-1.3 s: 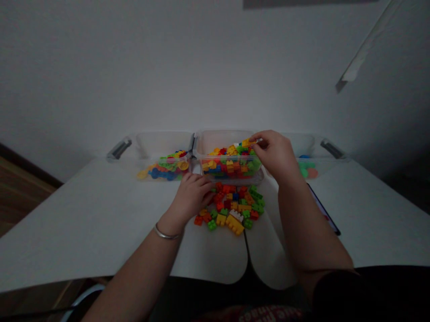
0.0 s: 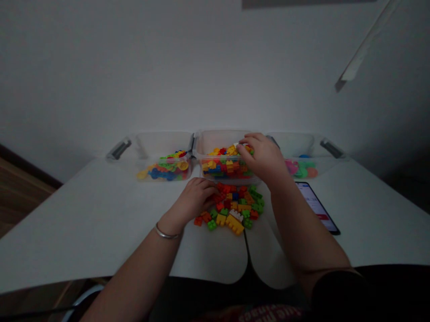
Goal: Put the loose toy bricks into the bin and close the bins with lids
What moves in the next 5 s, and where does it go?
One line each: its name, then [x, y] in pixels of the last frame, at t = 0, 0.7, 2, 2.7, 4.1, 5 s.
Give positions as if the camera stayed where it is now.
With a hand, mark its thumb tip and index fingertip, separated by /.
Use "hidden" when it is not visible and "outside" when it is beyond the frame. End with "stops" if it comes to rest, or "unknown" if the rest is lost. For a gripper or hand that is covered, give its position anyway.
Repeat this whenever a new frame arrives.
small orange toy brick: hidden [212, 176] [253, 145] [250, 149] hidden hidden
small red toy brick: hidden hidden hidden [207, 195] [212, 178] [248, 145]
left hand: [215, 201]/[219, 196] [215, 178]/[208, 174] [211, 196]/[214, 190] [212, 203]/[210, 195] [214, 177]/[206, 169] [217, 191]/[212, 183]
right hand: [239, 145]/[238, 144] [214, 179]/[205, 177] [247, 147]/[244, 144] [240, 146]/[245, 150] [210, 181]/[206, 179] [247, 146]/[243, 144]

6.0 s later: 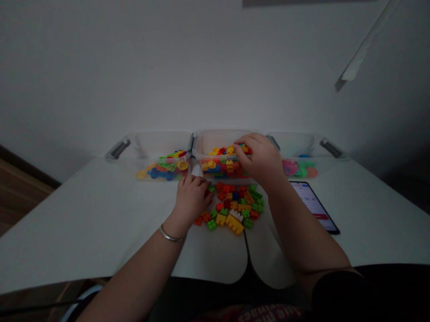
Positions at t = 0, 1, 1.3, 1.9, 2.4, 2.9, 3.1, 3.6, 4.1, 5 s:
light green toy brick: [211, 189] [214, 179] [213, 175] [230, 153] [242, 147] [241, 150] hidden hidden hidden hidden
small orange toy brick: hidden hidden hidden hidden hidden hidden hidden hidden [213, 178] [223, 162]
left hand: [212, 192]/[213, 187] [215, 184]/[207, 168] [212, 178]/[203, 162] [210, 176]/[204, 164] [214, 188]/[212, 178] [214, 194]/[221, 188] [220, 201]/[224, 188] [215, 193]/[223, 189] [216, 180]/[213, 170] [211, 178]/[207, 171]
right hand: [236, 146]/[233, 148] [216, 171]/[208, 166] [216, 181]/[201, 172] [232, 159]/[226, 149] [242, 150]/[237, 144] [239, 149]/[236, 150] [239, 149]/[236, 147] [226, 158]/[219, 156] [217, 174]/[207, 171] [226, 163]/[218, 160]

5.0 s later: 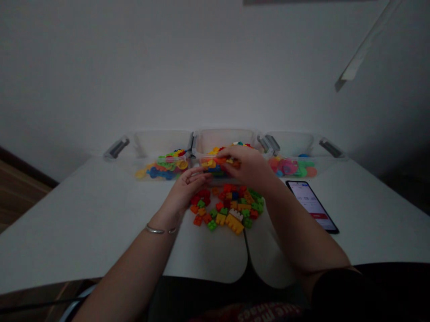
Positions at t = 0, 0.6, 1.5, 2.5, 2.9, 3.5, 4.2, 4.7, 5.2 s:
small orange toy brick: [220, 161] [237, 151] hidden hidden hidden hidden hidden hidden hidden
long red toy brick: [204, 194] [204, 194] [202, 193] [208, 182] [210, 183] [247, 143] [243, 152] [236, 152] hidden
small red toy brick: hidden hidden hidden hidden hidden [198, 185] [198, 185] [204, 189] [208, 188]
left hand: [209, 177]/[204, 170] [203, 190]/[206, 183] [201, 195]/[207, 191] [210, 178]/[206, 166] [212, 180]/[209, 169] [197, 176]/[199, 174] [198, 187]/[200, 183] [200, 190]/[203, 188] [201, 191]/[204, 187]
right hand: [224, 162]/[216, 159] [237, 150]/[232, 150] [227, 154]/[225, 154] [213, 182]/[203, 178] [215, 182]/[208, 182] [254, 143]/[247, 141] [249, 147]/[246, 147] [240, 148]/[244, 157] [224, 157]/[224, 157]

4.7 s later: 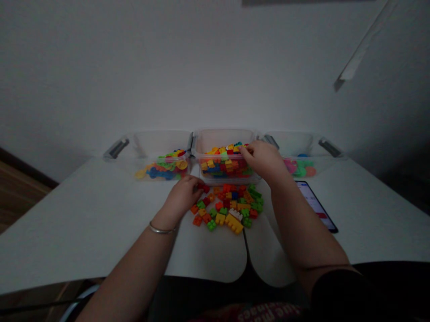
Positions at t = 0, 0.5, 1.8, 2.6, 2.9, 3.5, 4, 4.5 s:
small red toy brick: [205, 189] [209, 188] [211, 177] [253, 143] [249, 149] [249, 148] [248, 149] hidden
left hand: [201, 189]/[204, 187] [201, 191]/[204, 186] [209, 175]/[207, 166] [192, 183]/[187, 184] [196, 189]/[191, 192] [199, 188]/[200, 188] [196, 188]/[197, 181] [198, 186]/[200, 179]
right hand: [240, 148]/[244, 156] [225, 157]/[225, 157] [212, 179]/[205, 177] [253, 147]/[246, 141] [255, 150]/[246, 149] [254, 147]/[243, 145] [251, 148]/[245, 145] [248, 143]/[242, 135]

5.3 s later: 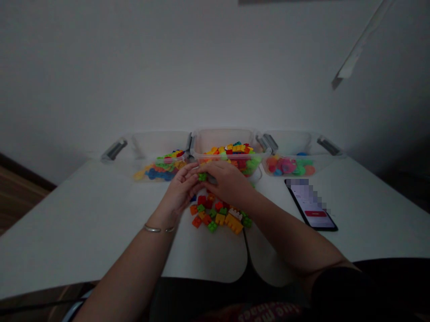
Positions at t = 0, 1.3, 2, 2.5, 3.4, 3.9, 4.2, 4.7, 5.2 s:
small green toy brick: [202, 177] [247, 148] hidden hidden hidden hidden hidden hidden hidden
small red toy brick: hidden hidden [191, 191] [199, 180] [204, 180] [226, 155] [246, 142] [244, 149] hidden
small blue toy brick: hidden [187, 200] [192, 194] [197, 190] [200, 191] [197, 189] [194, 189] [194, 192] [197, 188]
left hand: [201, 173]/[198, 167] [188, 189]/[186, 188] [193, 194]/[194, 193] [200, 184]/[198, 181] [204, 181]/[202, 173] [200, 180]/[201, 176] [197, 179]/[197, 180] [199, 188]/[198, 186] [202, 182]/[199, 177]
right hand: [203, 181]/[195, 175] [246, 150]/[242, 145] [246, 146]/[243, 139] [217, 163]/[212, 159] [208, 184]/[198, 177] [225, 160]/[221, 154] [246, 146]/[243, 140] [244, 151]/[243, 149] [240, 145]/[236, 137]

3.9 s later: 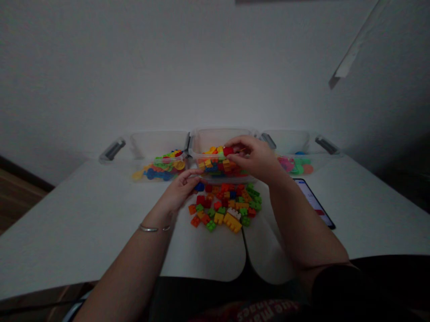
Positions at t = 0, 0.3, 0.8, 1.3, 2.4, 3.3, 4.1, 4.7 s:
small red toy brick: [228, 151] [249, 138] [246, 146] hidden hidden hidden hidden hidden
small blue toy brick: [200, 186] [196, 185] [196, 189] [200, 185] [203, 187] [246, 140] [246, 146] [248, 145]
square orange toy brick: [192, 208] [192, 208] [192, 208] [192, 208] [192, 208] [192, 208] [189, 202] [204, 179]
left hand: [203, 177]/[203, 173] [200, 175]/[200, 177] [202, 185]/[201, 183] [205, 179]/[201, 174] [205, 178]/[204, 165] [197, 201]/[193, 200] [195, 207]/[189, 202] [204, 180]/[198, 171]
right hand: [228, 156]/[224, 150] [249, 142]/[245, 137] [246, 147]/[245, 146] [243, 141]/[239, 132] [205, 189]/[196, 182] [249, 142]/[242, 138] [241, 146]/[240, 152] [219, 164]/[209, 158]

